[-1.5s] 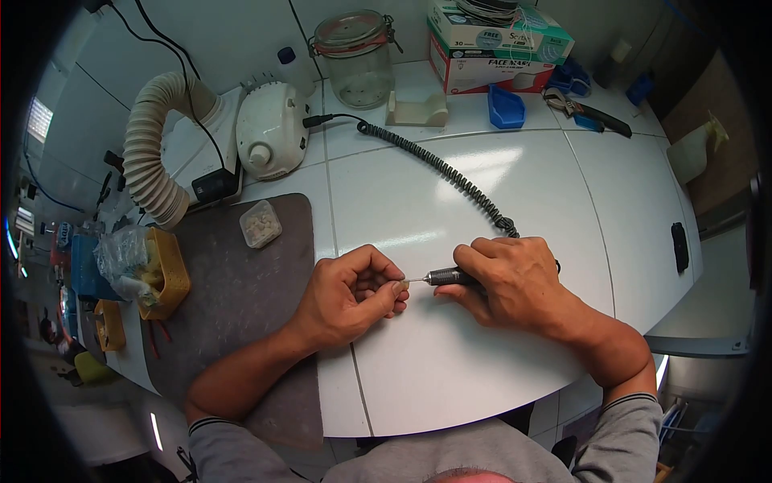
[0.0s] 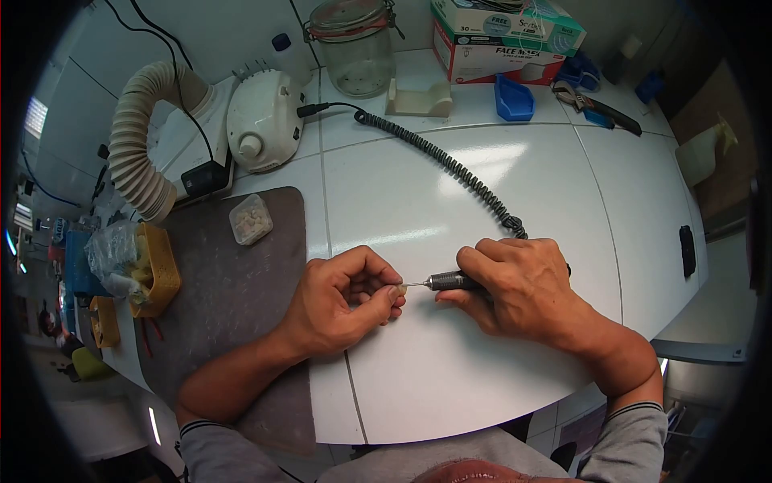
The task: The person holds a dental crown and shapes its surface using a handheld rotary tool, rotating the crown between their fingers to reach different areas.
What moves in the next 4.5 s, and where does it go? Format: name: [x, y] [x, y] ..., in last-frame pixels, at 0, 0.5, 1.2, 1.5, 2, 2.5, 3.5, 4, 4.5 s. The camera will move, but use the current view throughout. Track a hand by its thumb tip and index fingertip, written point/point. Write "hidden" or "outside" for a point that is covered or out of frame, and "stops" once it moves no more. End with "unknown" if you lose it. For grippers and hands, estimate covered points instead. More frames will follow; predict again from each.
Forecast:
left hand: [391, 292]/[392, 286] [392, 293]/[391, 287] [393, 290]/[390, 285] [392, 290]/[391, 285] [392, 290]/[391, 286] [392, 290]/[391, 286] [397, 296]/[391, 275] stops

